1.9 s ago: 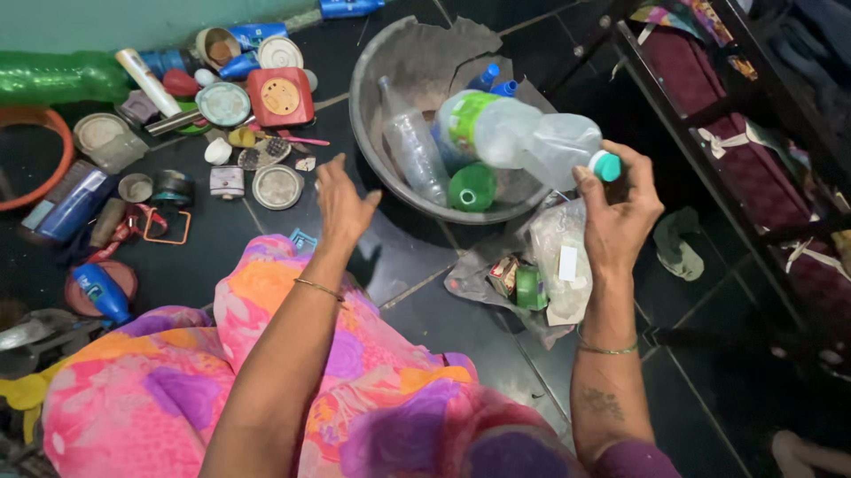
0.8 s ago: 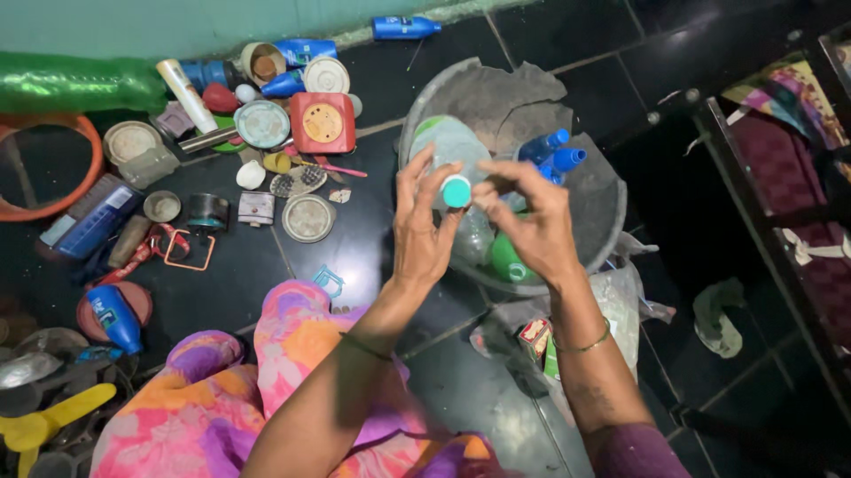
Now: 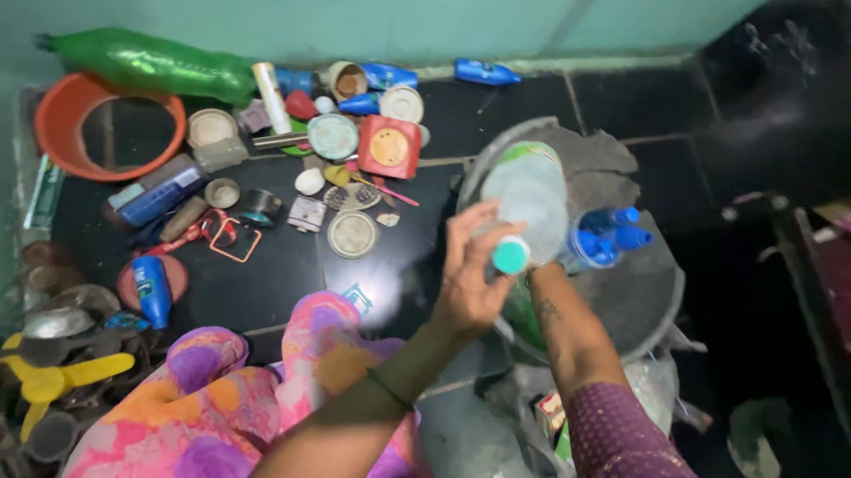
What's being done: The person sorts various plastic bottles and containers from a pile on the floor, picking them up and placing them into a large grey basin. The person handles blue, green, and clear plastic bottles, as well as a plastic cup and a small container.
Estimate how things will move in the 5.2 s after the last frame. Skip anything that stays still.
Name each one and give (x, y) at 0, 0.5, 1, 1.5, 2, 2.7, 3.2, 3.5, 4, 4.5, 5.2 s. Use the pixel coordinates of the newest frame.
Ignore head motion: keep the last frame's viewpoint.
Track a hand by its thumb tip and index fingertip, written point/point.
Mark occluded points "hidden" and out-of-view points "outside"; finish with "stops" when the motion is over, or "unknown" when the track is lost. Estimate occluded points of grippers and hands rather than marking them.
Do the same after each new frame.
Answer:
clear bottle with teal cap and green label: (524, 199) (527, 213) (513, 187) (529, 231) (544, 249) (548, 243) (555, 243) (557, 242) (562, 244) (613, 283) (630, 318)
clear uncapped plastic bottle: (562, 320) (533, 302) (515, 291) (545, 302) (547, 315) (540, 308) stops
small green plastic bottle: (521, 312) (521, 312) (521, 312) (521, 312) (521, 312) (521, 312) (521, 312) (563, 316) (579, 310) (621, 307) (638, 321)
left hand: (517, 263)/(514, 224) (523, 278)/(527, 233) (510, 250)/(497, 213) (541, 255)/(533, 220) (554, 267)/(551, 236) (553, 268)/(553, 234) (554, 270)/(558, 236) (557, 271)/(561, 236) (576, 262)/(566, 231) (606, 293)/(605, 261) (626, 345)/(657, 315)
right hand: (498, 208)/(512, 190) (493, 212)/(504, 195) (507, 231)/(510, 211) (543, 310)/(541, 281) (548, 337)/(544, 305) (561, 282)/(560, 273) (546, 310)/(555, 286) (546, 339)/(578, 321) (562, 338)/(575, 325) (657, 327)/(670, 314) (656, 351)/(690, 338)

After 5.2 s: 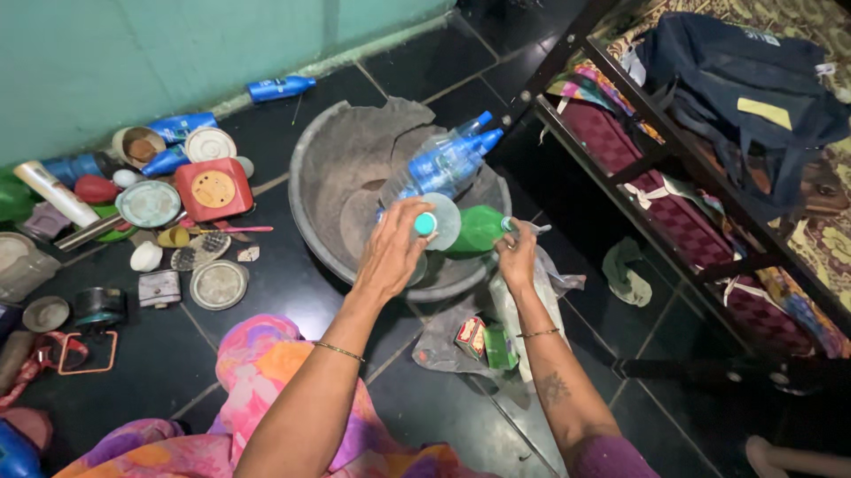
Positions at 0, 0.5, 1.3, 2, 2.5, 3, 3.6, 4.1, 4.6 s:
clear bottle with teal cap and green label: (435, 222) (450, 231) (447, 257) (444, 260) (441, 258) (433, 260) stops
clear uncapped plastic bottle: (415, 268) (415, 268) (415, 268) (415, 268) (415, 268) (415, 268) (348, 218) (352, 225) (383, 253)
small green plastic bottle: (479, 228) (487, 225) (463, 224) (447, 204) stops
left hand: (427, 240)/(430, 206) (441, 250)/(445, 216) (447, 267)/(446, 241) (434, 269)/(427, 248) (368, 217)/(351, 193) (289, 222)/(266, 205) (296, 216)/(276, 202) (320, 221)/(302, 200) (386, 271)/(387, 233)
right hand: (497, 242)/(512, 220) (496, 237)/(510, 212) (488, 237)/(501, 212) (449, 265)/(461, 236) (460, 261)/(479, 235) (369, 229)/(387, 189) (308, 222)/(310, 176) (336, 226)/(339, 203) (410, 252)/(402, 229)

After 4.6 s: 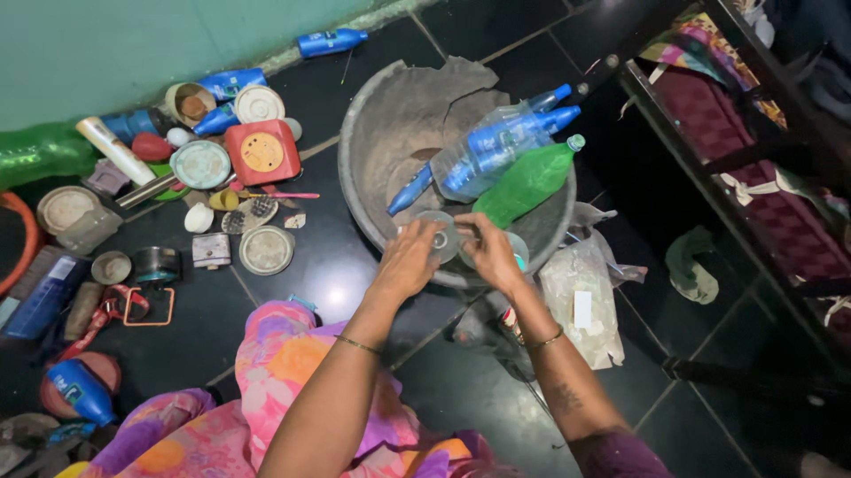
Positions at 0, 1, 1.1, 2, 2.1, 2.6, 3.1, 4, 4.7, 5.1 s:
clear uncapped plastic bottle: (433, 236) (425, 232) (424, 233) (420, 236) (420, 236) (418, 237) (411, 240) (433, 240) stops
clear plastic jar holding blue bottles: (489, 150) (480, 146) (477, 149) (474, 142) (470, 143) (444, 168) (446, 176) (442, 174) (434, 176) (434, 176)
left hand: (437, 263)/(443, 221) (445, 258)/(448, 236) (445, 260)/(448, 236) (449, 266)/(449, 237) (450, 267)/(448, 237) (448, 264)/(443, 233) (441, 268)/(428, 226) (389, 214)/(363, 182) (160, 251)/(163, 251) (209, 279)/(219, 273)
right hand: (464, 242)/(458, 215) (500, 142)/(532, 110) (502, 142)/(533, 112) (493, 125)/(485, 114) (484, 132)/(470, 120) (475, 170)/(470, 160) (482, 188)/(470, 176) (427, 161)/(439, 130) (202, 191)/(190, 162) (236, 201)/(239, 188)

